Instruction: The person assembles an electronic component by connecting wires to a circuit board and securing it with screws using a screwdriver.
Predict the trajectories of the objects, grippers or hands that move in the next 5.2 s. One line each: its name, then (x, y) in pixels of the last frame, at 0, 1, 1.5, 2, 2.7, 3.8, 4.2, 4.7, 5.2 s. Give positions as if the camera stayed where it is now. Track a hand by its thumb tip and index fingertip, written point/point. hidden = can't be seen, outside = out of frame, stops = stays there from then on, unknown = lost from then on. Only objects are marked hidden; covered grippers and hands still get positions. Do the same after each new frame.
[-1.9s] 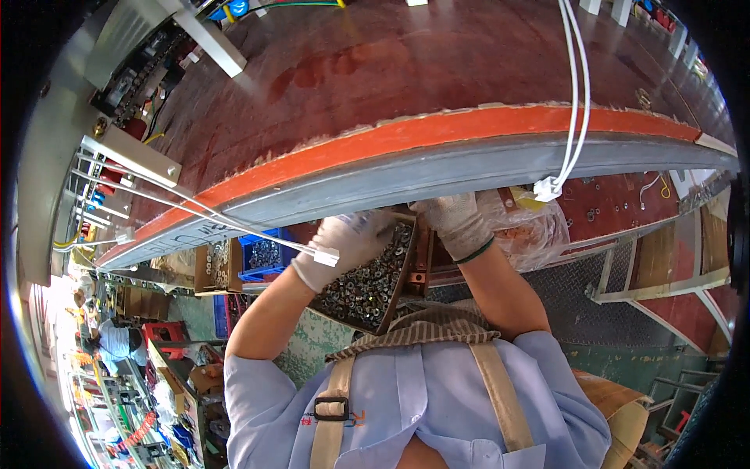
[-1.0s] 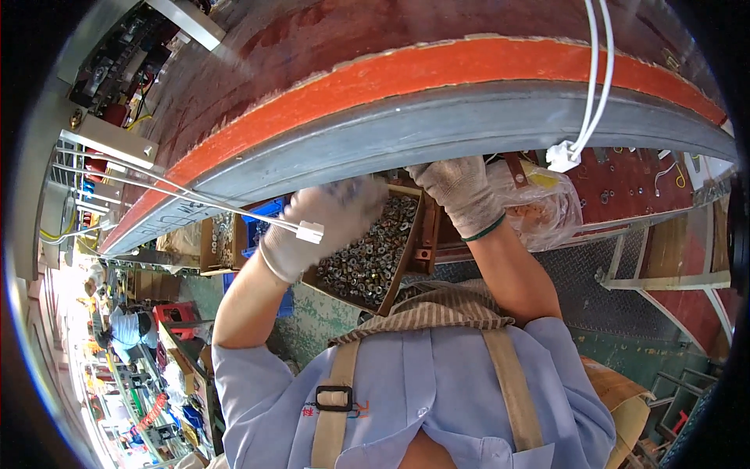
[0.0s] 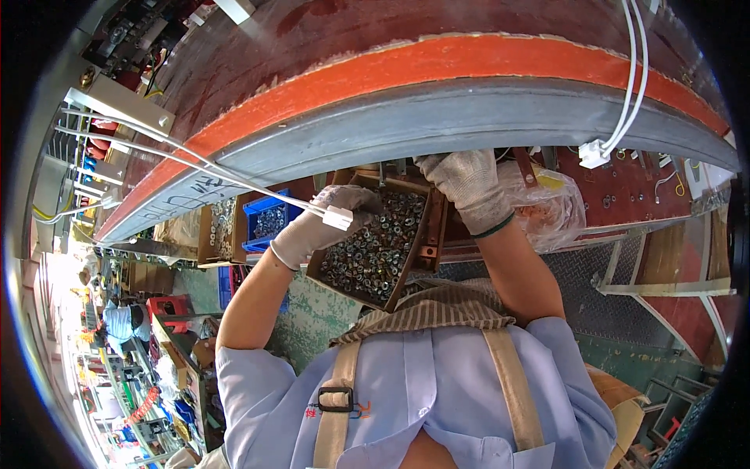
left hand: (368, 219)/(378, 208) (379, 221)/(383, 204) (381, 194)/(382, 176) (393, 106)/(394, 90) (386, 107)/(387, 88) (381, 107)/(380, 84) (390, 109)/(389, 85) (399, 105)/(396, 80) (343, 171)/(351, 145)
right hand: (464, 120)/(446, 113) (476, 119)/(446, 115) (465, 118)/(444, 114) (444, 119)/(433, 110) (434, 126)/(424, 120) (436, 131)/(424, 125) (434, 141)/(425, 131) (431, 137)/(423, 124) (435, 195)/(427, 177)

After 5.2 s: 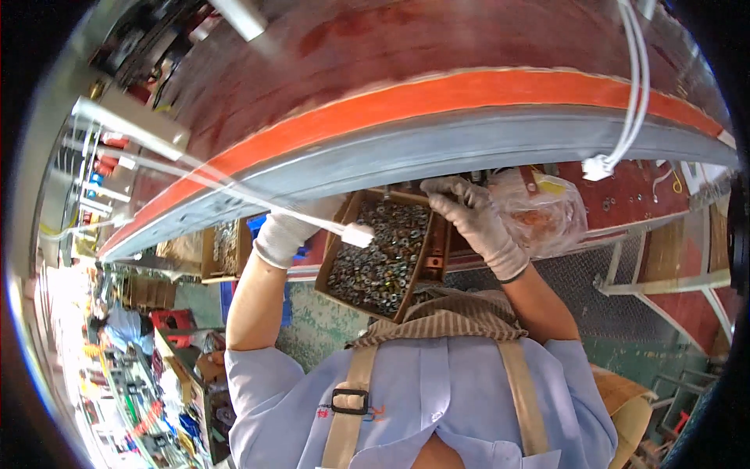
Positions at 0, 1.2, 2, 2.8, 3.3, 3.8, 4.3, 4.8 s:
left hand: (343, 185)/(349, 159) (314, 164)/(318, 143) (336, 184)/(334, 171) (381, 195)/(397, 183) (399, 201)/(411, 186) (307, 215)/(305, 202) (234, 220)/(232, 220) (225, 243)/(226, 239)
right hand: (435, 206)/(426, 188) (424, 162)/(416, 161) (432, 158)/(436, 154) (446, 135)/(430, 133) (422, 138)/(416, 137) (450, 134)/(443, 129) (438, 132)/(434, 133) (409, 143)/(404, 146)

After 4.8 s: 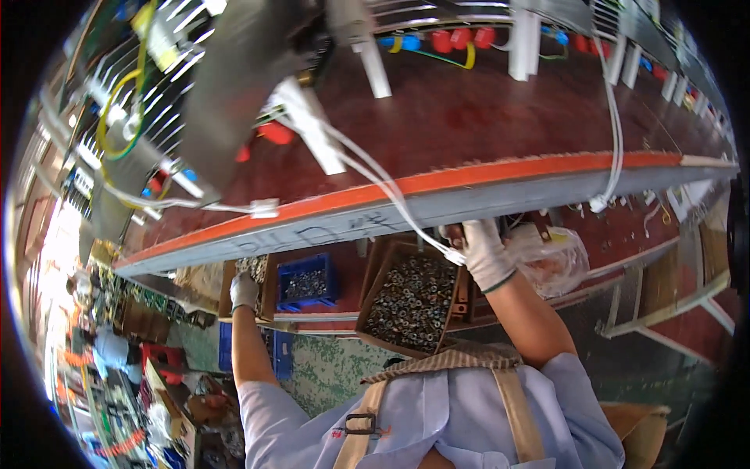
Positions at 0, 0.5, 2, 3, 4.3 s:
left hand: (249, 279)/(249, 276) (243, 248)/(237, 248) (399, 294)/(409, 282) (410, 271)/(415, 262) (388, 173)/(406, 162)

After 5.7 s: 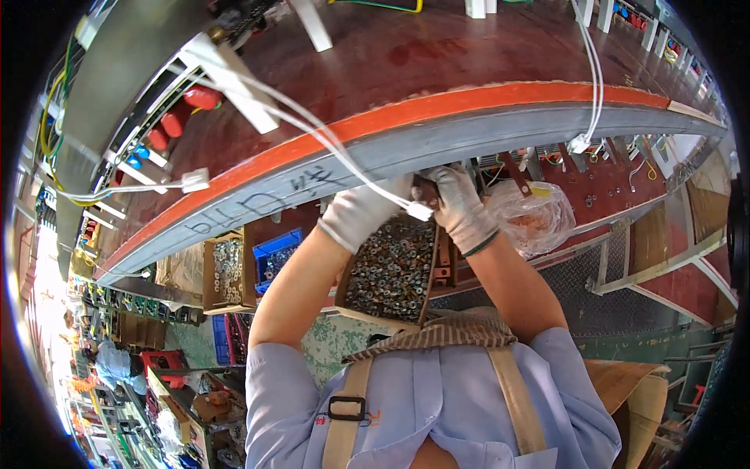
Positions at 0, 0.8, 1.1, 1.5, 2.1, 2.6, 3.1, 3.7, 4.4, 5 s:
component with copper terminal strip: hidden hidden hidden (363, 185) (363, 185) (349, 198) (336, 209) (346, 221) hidden hidden
left hand: (411, 165)/(413, 146) (276, 220)/(276, 212) (271, 238)/(269, 234) (363, 248)/(370, 238) (382, 245)/(388, 233) (342, 195)/(339, 183) (305, 198)/(306, 192) (319, 211)/(313, 194) (364, 235)/(364, 217) (365, 226)/(369, 211)
right hand: (425, 164)/(431, 153) (423, 226)/(417, 223) (425, 245)/(421, 238) (419, 249)/(414, 236) (424, 251)/(421, 238) (389, 211)/(383, 206) (371, 190)/(369, 187) (373, 179)/(366, 176) (369, 184)/(365, 182) (373, 187)/(374, 182)

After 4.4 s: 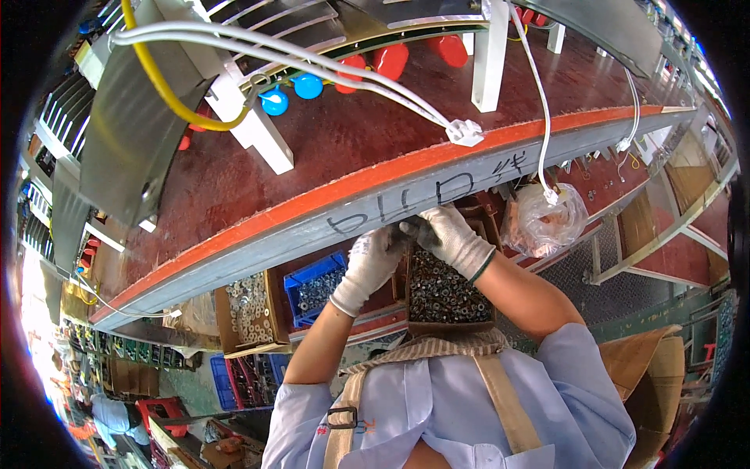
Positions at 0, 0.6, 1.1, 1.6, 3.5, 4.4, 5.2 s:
left hand: (409, 250)/(405, 233) (403, 243)/(404, 227) (398, 251)/(395, 236) (355, 210)/(347, 191) (254, 290)/(251, 282) (376, 178)/(379, 164) (326, 291)/(324, 281)
right hand: (416, 197)/(410, 195) (415, 201)/(415, 195) (411, 189)/(406, 187) (405, 192)/(400, 186) (407, 181)/(403, 177) (405, 195)/(405, 191) (411, 194)/(409, 193)

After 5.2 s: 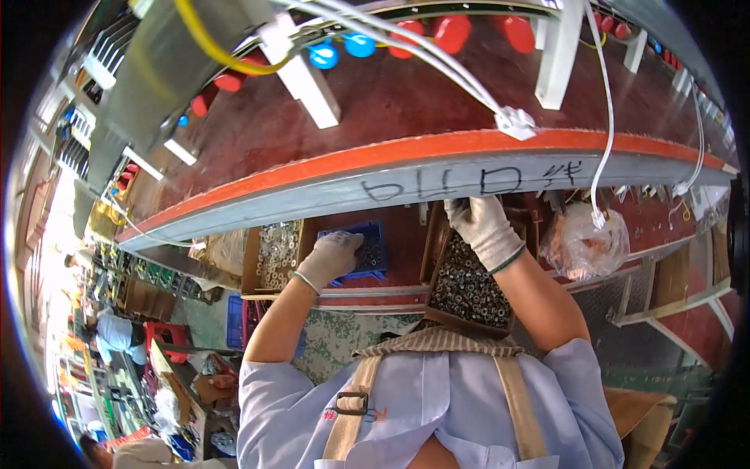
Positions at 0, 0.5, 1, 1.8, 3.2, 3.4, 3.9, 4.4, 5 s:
left hand: (355, 254)/(355, 244) (355, 252)/(355, 240) (349, 253)/(347, 244) (418, 172)/(422, 156) (423, 165)/(422, 141) (413, 146)/(425, 135) (388, 123)/(418, 119) (408, 132)/(428, 132) (386, 142)/(400, 140)

